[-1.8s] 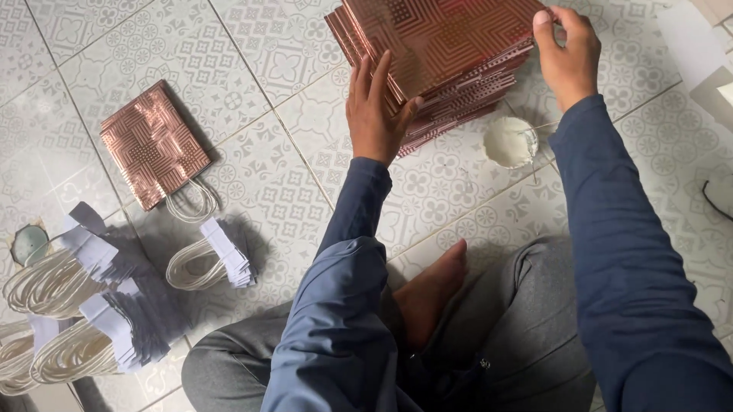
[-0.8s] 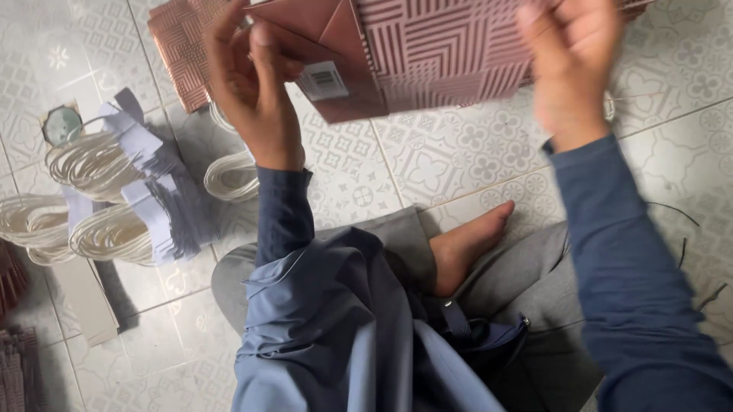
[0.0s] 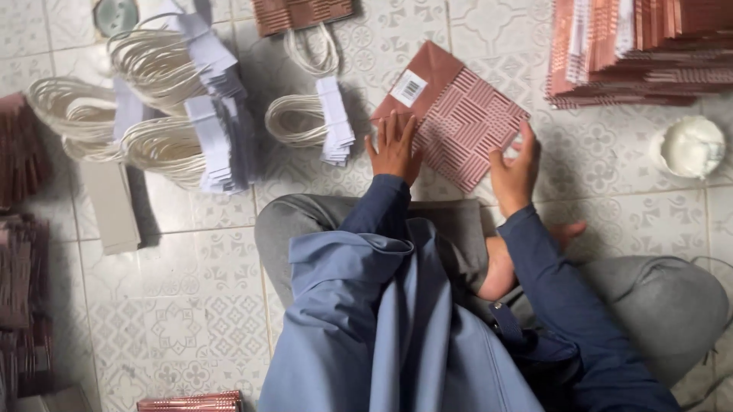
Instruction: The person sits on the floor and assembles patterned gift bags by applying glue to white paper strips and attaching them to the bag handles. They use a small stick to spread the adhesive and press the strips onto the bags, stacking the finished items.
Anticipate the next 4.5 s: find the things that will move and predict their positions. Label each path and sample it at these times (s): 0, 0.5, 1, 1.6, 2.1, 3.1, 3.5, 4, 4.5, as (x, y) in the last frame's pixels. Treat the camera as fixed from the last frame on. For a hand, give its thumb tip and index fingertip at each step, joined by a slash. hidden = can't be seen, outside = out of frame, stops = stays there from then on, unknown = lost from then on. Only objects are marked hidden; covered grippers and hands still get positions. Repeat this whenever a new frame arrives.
white cord handle with paper strip: hidden hidden hidden (365, 96) (555, 167) (567, 171) (565, 171) stops
small glue stick: (704, 158) (704, 158) (704, 158) (704, 158) (704, 158) outside (723, 162) (719, 154) (598, 153)
left hand: (419, 153)/(413, 118) (286, 118)/(260, 94) (288, 119)/(276, 102) (312, 104)/(311, 96) (495, 175)/(491, 165) (557, 194)/(565, 158) (560, 193)/(569, 158) (553, 192)/(553, 159) (552, 196)/(546, 153)
right hand: (493, 153)/(521, 123) (349, 134)/(353, 108) (333, 130)/(340, 105) (398, 110)/(401, 95) (585, 183)/(589, 165) outside (726, 172)/(729, 163) outside (609, 154)/(602, 153)

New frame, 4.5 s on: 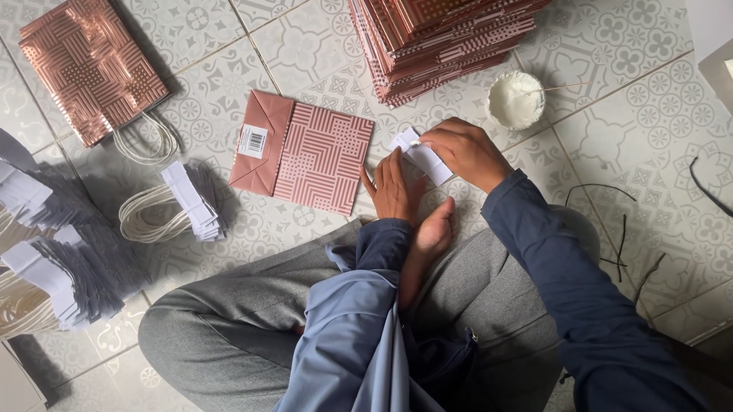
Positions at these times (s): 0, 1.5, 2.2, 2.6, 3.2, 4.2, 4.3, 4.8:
white cord handle with paper strip: (418, 160) (418, 164) (418, 162) (416, 163) (449, 134) (433, 121) stops
white cord handle with paper strip: hidden hidden hidden hidden (383, 188) (415, 169) stops
small glue stick: (421, 141) (412, 141) (420, 137) (455, 159) (541, 92) (511, 103) (466, 129) (423, 162)
left hand: (423, 184)/(397, 149) (423, 185)/(395, 148) (422, 185)/(395, 147) (422, 183)/(395, 146) (445, 154)/(433, 111) (408, 193)/(391, 170) (410, 195)/(392, 173) (419, 204)/(395, 175)
right hand: (427, 140)/(421, 141) (421, 140)/(416, 145) (426, 139)/(421, 144) (462, 153)/(453, 155) (560, 94)/(559, 86) (533, 103)/(528, 100) (489, 119)/(484, 113) (427, 152)/(427, 154)

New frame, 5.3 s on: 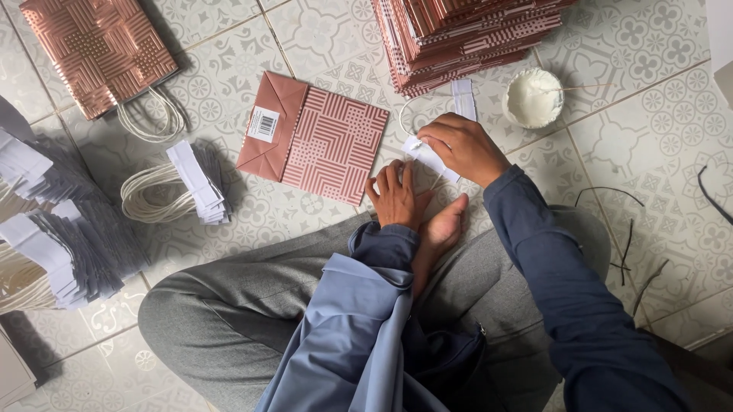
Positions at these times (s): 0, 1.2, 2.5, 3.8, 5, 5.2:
white cord handle with paper strip: (427, 162) (430, 165) (428, 165) (423, 172) (428, 143) (405, 151)
small glue stick: (419, 143) (515, 117) (547, 104) (539, 117) stops
left hand: (429, 197)/(409, 164) (431, 192)/(409, 163) (429, 195)/(408, 164) (425, 201)/(400, 173) (369, 179)/(339, 137) (359, 173)/(338, 139)
right hand: (425, 136)/(419, 138) (544, 114)/(537, 111) (556, 119)/(567, 109) (555, 140)/(562, 126) (449, 147)/(447, 138) (431, 154)/(429, 140)

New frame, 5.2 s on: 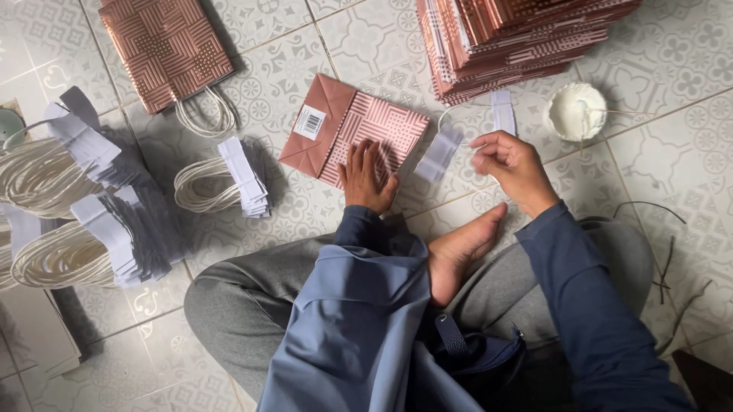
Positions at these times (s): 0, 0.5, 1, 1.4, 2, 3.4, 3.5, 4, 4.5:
white cord handle with paper strip: (448, 157) (413, 147) (407, 134) (406, 145) (423, 144) stops
left hand: (397, 178)/(378, 144) (385, 174)/(381, 151) (384, 169)/(380, 147) (388, 170)/(382, 147) (397, 172)/(390, 146) (397, 169)/(391, 147) stops
right hand: (474, 161)/(472, 147) (438, 151)/(435, 148) (433, 137)/(429, 136) (424, 148)/(421, 150) (434, 149)/(426, 149) stops

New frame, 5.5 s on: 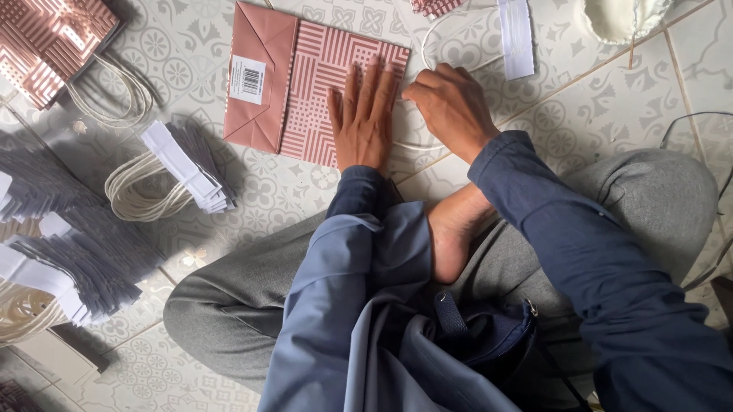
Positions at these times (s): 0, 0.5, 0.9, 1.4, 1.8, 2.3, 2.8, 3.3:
copper patterned gift bag: (315, 92) (316, 92) (314, 94) (308, 93) (309, 90) (309, 93) (234, 94) (306, 109)
white cord handle with paper strip: (417, 128) (417, 127) (405, 131) (396, 142) (396, 142) (396, 142) (405, 152) (410, 157)
left hand: (387, 105)/(384, 71) (398, 105)/(391, 66) (400, 107)/(391, 66) (396, 107)/(387, 67) (397, 106)/(384, 67) (393, 106)/(379, 62) (223, 173)/(224, 110) (373, 179)/(365, 139)
right hand: (419, 94)/(408, 99) (431, 96)/(411, 89) (413, 91)/(396, 83) (397, 61)/(376, 30) (404, 51)/(383, 30) (400, 53)/(388, 47) (347, 138)/(308, 132) (421, 54)/(417, 29)

